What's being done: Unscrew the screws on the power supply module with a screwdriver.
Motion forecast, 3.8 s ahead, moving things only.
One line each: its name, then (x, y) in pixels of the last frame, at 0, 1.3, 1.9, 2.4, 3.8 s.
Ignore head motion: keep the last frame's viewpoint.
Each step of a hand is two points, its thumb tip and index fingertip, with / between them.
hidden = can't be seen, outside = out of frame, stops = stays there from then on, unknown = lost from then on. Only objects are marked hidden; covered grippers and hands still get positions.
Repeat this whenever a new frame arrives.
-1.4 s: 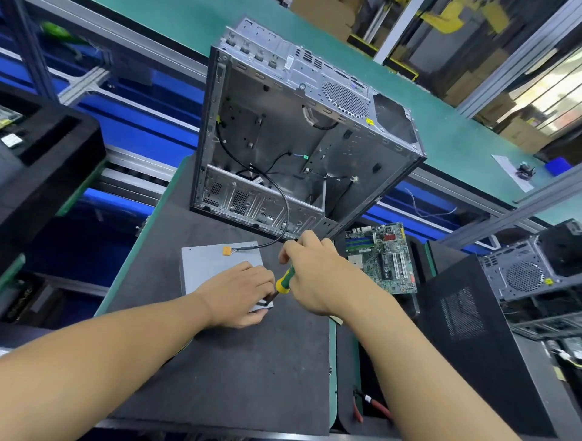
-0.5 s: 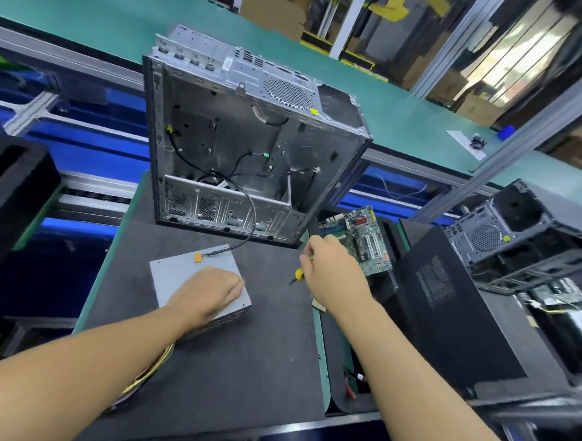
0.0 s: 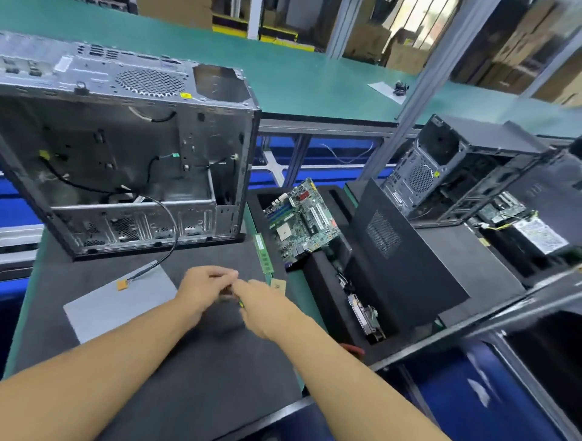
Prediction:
green and yellow screwdriver: (241, 304) (243, 308) (247, 330) (253, 327) (256, 329)
gray metal power supply with wires: (123, 307) (122, 318) (131, 311) (140, 342) (197, 270)
left hand: (235, 276)/(237, 279) (176, 332)/(172, 266) (181, 325)/(171, 269) (162, 315)/(174, 281) (184, 315)/(166, 254)
right hand: (244, 306)/(239, 293) (224, 270)/(237, 267) (226, 302)/(230, 292) (228, 302)/(230, 291) (238, 311)/(235, 308)

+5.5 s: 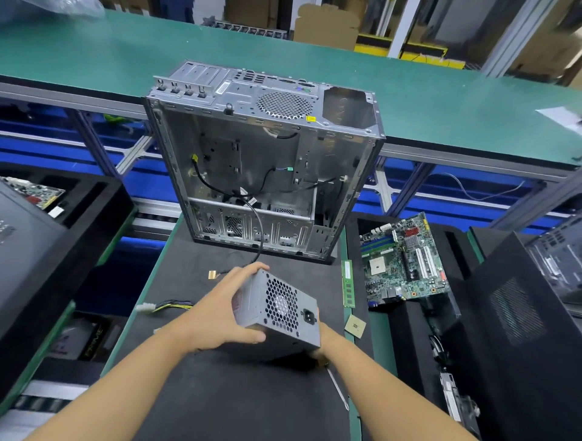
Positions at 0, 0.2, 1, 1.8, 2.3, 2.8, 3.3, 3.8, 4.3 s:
green and yellow screwdriver: hidden (330, 370) (323, 357) (263, 276) (275, 289) (247, 326) (241, 292) (288, 262) (282, 248)
gray metal power supply with wires: (276, 316) (261, 316) (239, 327) (238, 303) (240, 319) (224, 353) (221, 302) (239, 309) (233, 315)
left hand: (263, 339)/(265, 268) (234, 352)/(240, 278) (221, 360)/(216, 292) (232, 321)/(223, 261) (194, 324)/(195, 296) (226, 277)/(233, 262) (227, 282)/(229, 278) (210, 335)/(226, 275) (262, 318)/(266, 268)

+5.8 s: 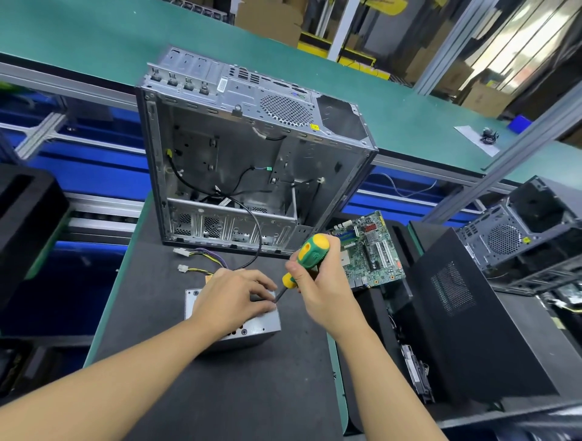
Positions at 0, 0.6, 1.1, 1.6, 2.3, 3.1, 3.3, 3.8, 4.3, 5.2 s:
green and yellow screwdriver: (295, 275) (284, 276) (284, 268) (287, 279) (299, 282) (291, 286) stops
left hand: (277, 302)/(272, 301) (273, 316)/(267, 302) (277, 299)/(274, 299) (281, 327)/(285, 291) (277, 298)/(261, 307) (275, 317)/(275, 294) (280, 318)/(275, 289) (282, 310)/(263, 296) (282, 310)/(269, 283) (280, 309)/(265, 285)
right hand: (287, 262)/(303, 248) (265, 276)/(299, 256) (266, 276)/(294, 262) (288, 246)/(308, 253) (293, 222)/(317, 238) (281, 251)/(288, 259) (281, 250)/(292, 246) (278, 246)/(281, 239) (282, 243)/(293, 237) (276, 249)/(293, 244)

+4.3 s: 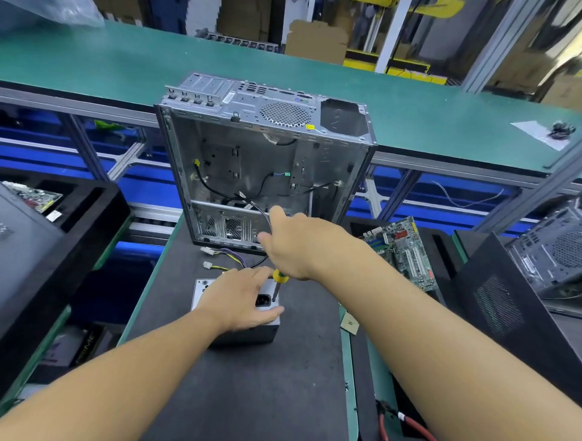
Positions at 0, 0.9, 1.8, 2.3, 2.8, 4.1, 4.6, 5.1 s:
left hand: (282, 306)/(275, 280) (280, 305)/(271, 282) (280, 306)/(271, 282) (277, 309)/(274, 283) (270, 305)/(265, 296) (270, 303)/(264, 293) (271, 301)/(265, 294) (275, 297)/(267, 296)
right hand: (268, 235)/(281, 230) (261, 239)/(279, 235) (267, 234)/(273, 233) (272, 242)/(273, 240) (267, 259)/(268, 243) (249, 250)/(266, 242) (255, 236)/(278, 238) (258, 240)/(272, 231)

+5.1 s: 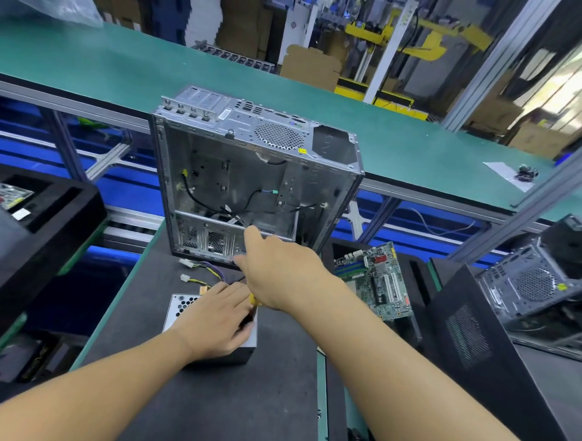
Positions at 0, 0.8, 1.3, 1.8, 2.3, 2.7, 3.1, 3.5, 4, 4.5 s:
green and yellow screwdriver: (254, 299) (256, 297) (256, 298) (257, 298) (279, 281) (321, 284) (388, 341) (366, 316) (246, 267) (248, 282)
left hand: (253, 317)/(245, 316) (252, 318)/(247, 312) (250, 319)/(243, 315) (250, 322)/(245, 314) (252, 313)/(248, 312) (269, 304)/(277, 303) (355, 375)/(348, 389) (314, 312)/(318, 321) (224, 319)/(232, 313) (227, 312)/(229, 314)
right hand: (243, 259)/(257, 251) (244, 257)/(264, 257) (252, 258)/(261, 255) (258, 268)/(256, 260) (287, 253)/(287, 247) (335, 254)/(334, 254) (400, 309)/(404, 315) (375, 280)/(381, 286) (251, 239)/(268, 242) (251, 252)/(262, 257)

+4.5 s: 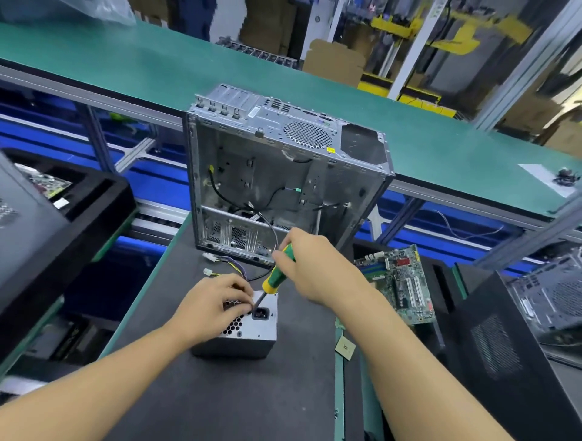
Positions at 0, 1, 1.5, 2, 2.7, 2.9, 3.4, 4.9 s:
green and yellow screwdriver: (274, 280) (269, 283) (259, 296) (259, 296) (260, 300) (261, 302) (259, 298) (257, 295)
left hand: (250, 307)/(252, 309) (252, 314)/(249, 315) (260, 335)/(257, 305) (266, 319)/(250, 302) (262, 321)/(250, 302) (265, 322)/(249, 309) (263, 319)/(249, 303) (262, 318)/(246, 303)
right hand: (278, 250)/(287, 255) (268, 254)/(278, 256) (245, 264)/(275, 269) (243, 259)/(268, 260) (263, 285)/(262, 265) (252, 262)/(268, 263) (245, 255)/(265, 253) (261, 271)/(257, 263)

